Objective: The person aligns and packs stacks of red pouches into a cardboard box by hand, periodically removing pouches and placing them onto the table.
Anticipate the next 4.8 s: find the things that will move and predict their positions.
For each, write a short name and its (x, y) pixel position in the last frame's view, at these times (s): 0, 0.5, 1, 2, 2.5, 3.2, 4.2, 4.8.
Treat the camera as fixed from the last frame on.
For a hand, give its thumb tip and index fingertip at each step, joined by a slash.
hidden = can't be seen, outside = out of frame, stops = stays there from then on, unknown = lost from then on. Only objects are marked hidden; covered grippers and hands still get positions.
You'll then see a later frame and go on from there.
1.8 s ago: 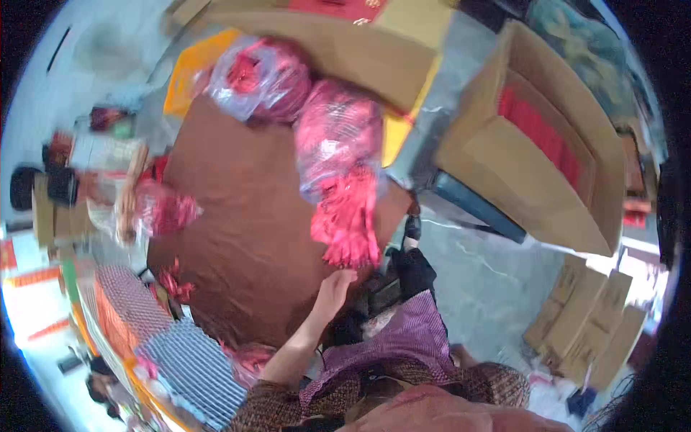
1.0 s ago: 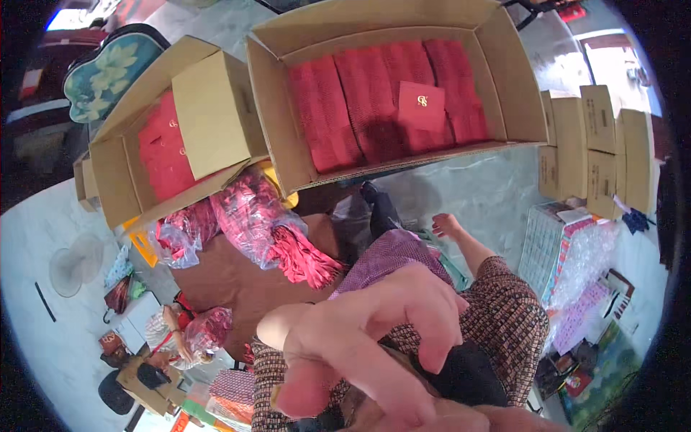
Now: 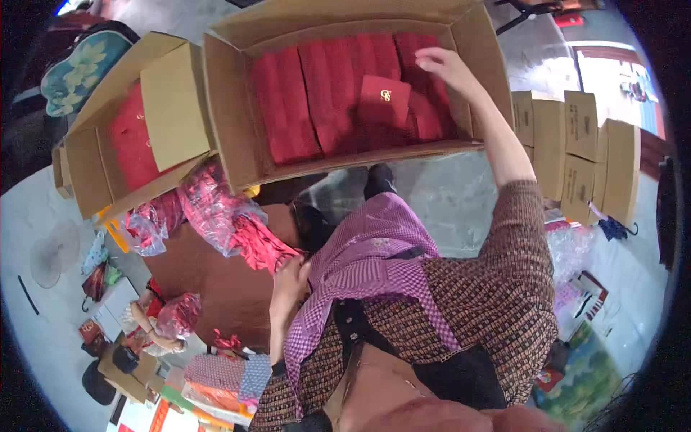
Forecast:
single red pouch with gold logo: (384, 100) (373, 111) (372, 120) (401, 74) (416, 71) stops
left hand: (306, 265)/(299, 259) (345, 237)/(340, 231) (344, 195)/(345, 188) (330, 180)/(333, 174) (285, 196)/(280, 188) (313, 83)/(305, 81) (302, 84)/(287, 70) (304, 84)/(287, 69)
right hand: (419, 67)/(414, 57) (394, 98)/(395, 85) (389, 108)/(392, 96) (420, 80)/(420, 76) (418, 82)/(419, 78) (300, 55)/(299, 53) (290, 59)/(288, 51) (292, 63)/(288, 53)

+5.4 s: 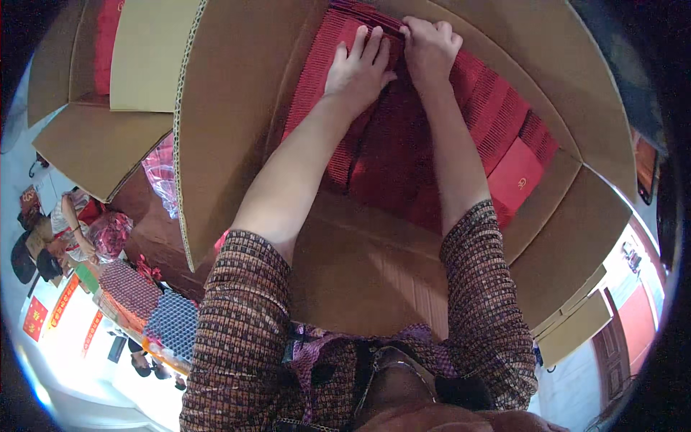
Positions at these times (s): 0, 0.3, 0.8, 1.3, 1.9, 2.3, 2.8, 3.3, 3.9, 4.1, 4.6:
right hand: (405, 27)/(408, 19) (404, 28)/(408, 18) (408, 26)/(406, 20) (401, 38)/(397, 27) (400, 37)/(401, 26) (403, 31)/(403, 26) (404, 42)/(404, 30) (404, 36)/(406, 27) (408, 38)/(410, 36) (411, 36)/(413, 39) (405, 40)/(408, 29)

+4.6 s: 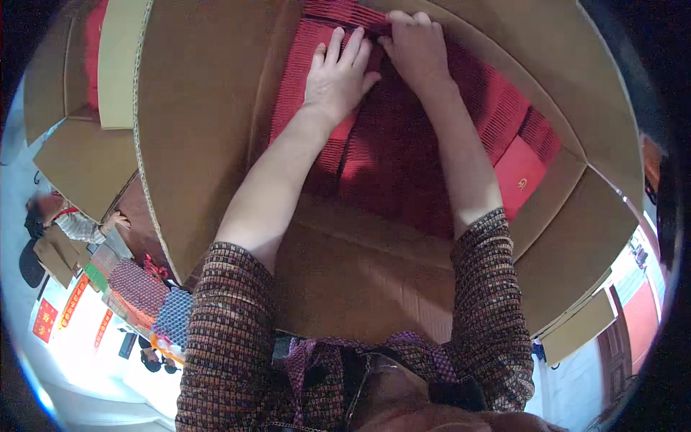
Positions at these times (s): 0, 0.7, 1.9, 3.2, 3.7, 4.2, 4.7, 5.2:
stack of red pouches: (348, 14) outside (145, 341) (207, 263) (214, 283) (197, 295) stops
left hand: (373, 75)/(365, 39) (379, 73)/(368, 37) (156, 349)/(131, 312) (212, 265)/(213, 263) (214, 290)/(214, 282) (147, 263)/(146, 255) (384, 57)/(369, 42) (393, 56)/(390, 17)
right hand: (391, 35)/(393, 22) (422, 28)/(429, 13) (353, 345)/(300, 359) (240, 241)/(246, 236) (247, 263)/(251, 259) (389, 219)/(376, 163) (410, 12)/(408, 3) (401, 4)/outside

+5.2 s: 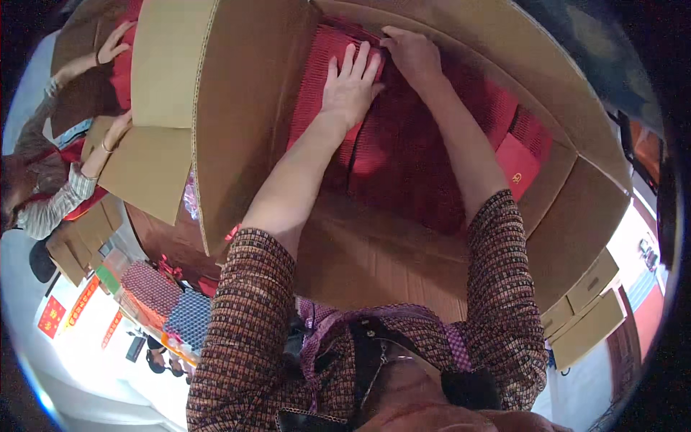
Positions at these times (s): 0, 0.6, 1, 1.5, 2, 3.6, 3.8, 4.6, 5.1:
right hand: (385, 44)/(387, 35) (392, 39)/(396, 37) (394, 34)/(397, 33) (392, 48)/(388, 36) (392, 45)/(387, 38) (389, 53)/(379, 45) (386, 55)/(378, 47) (383, 59)/(380, 48) (389, 58)/(380, 49)

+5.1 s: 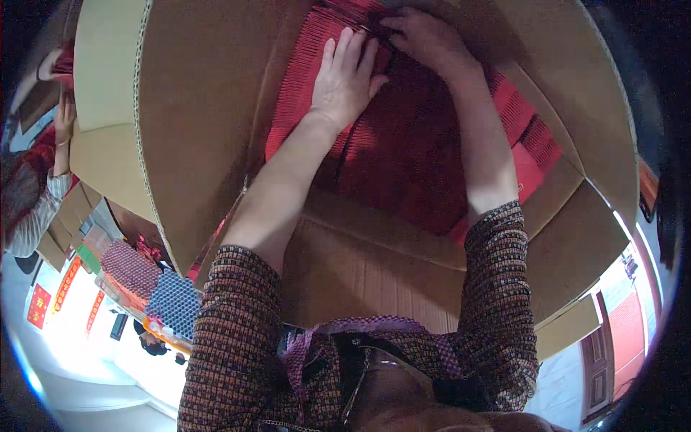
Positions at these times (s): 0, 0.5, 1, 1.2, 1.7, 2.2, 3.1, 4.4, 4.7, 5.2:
stack of red pouches: (351, 11) (351, 11) (351, 11) (351, 11) (350, 16) (351, 10) (365, 228) (203, 259) (209, 250) (212, 247)
left hand: (384, 79)/(373, 41) (383, 80)/(370, 43) (382, 80)/(372, 42) (382, 80)/(372, 42) (383, 80)/(371, 43) (369, 54)/(360, 34) (262, 292)/(267, 185) (204, 268)/(205, 266) (209, 259)/(210, 256) (210, 259)/(210, 255)
right hand: (399, 37)/(388, 26) (398, 37)/(382, 20) (385, 41)/(382, 25) (391, 43)/(387, 28) (391, 38)/(390, 27) (399, 40)/(395, 22) (466, 299)/(522, 237) (194, 256)/(198, 249) (224, 234)/(229, 231) (252, 225)/(257, 220)

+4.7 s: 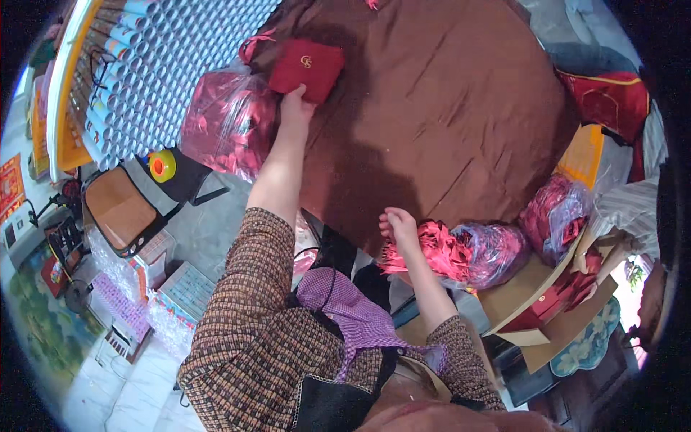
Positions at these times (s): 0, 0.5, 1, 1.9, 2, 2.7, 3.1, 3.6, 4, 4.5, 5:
stack of red pouches: (307, 69) (303, 66) (313, 61) (462, 363) (462, 363) hidden hidden hidden hidden hidden hidden
left hand: (304, 82)/(301, 75) (298, 78)/(299, 69) (306, 100)/(305, 86) (452, 351)/(458, 349) (457, 344)/(463, 345) (450, 339)/(461, 341) (449, 338)/(460, 338) unknown
right hand: (390, 212)/(385, 208) (393, 255)/(390, 251) (404, 300)/(405, 290) (461, 346)/(464, 345) (460, 343)/(463, 341) (461, 343)/(464, 342) (458, 342)/(460, 338) (457, 343)/(460, 338) (458, 343)/(461, 338) (457, 348)/(462, 345) (455, 342)/(459, 338)

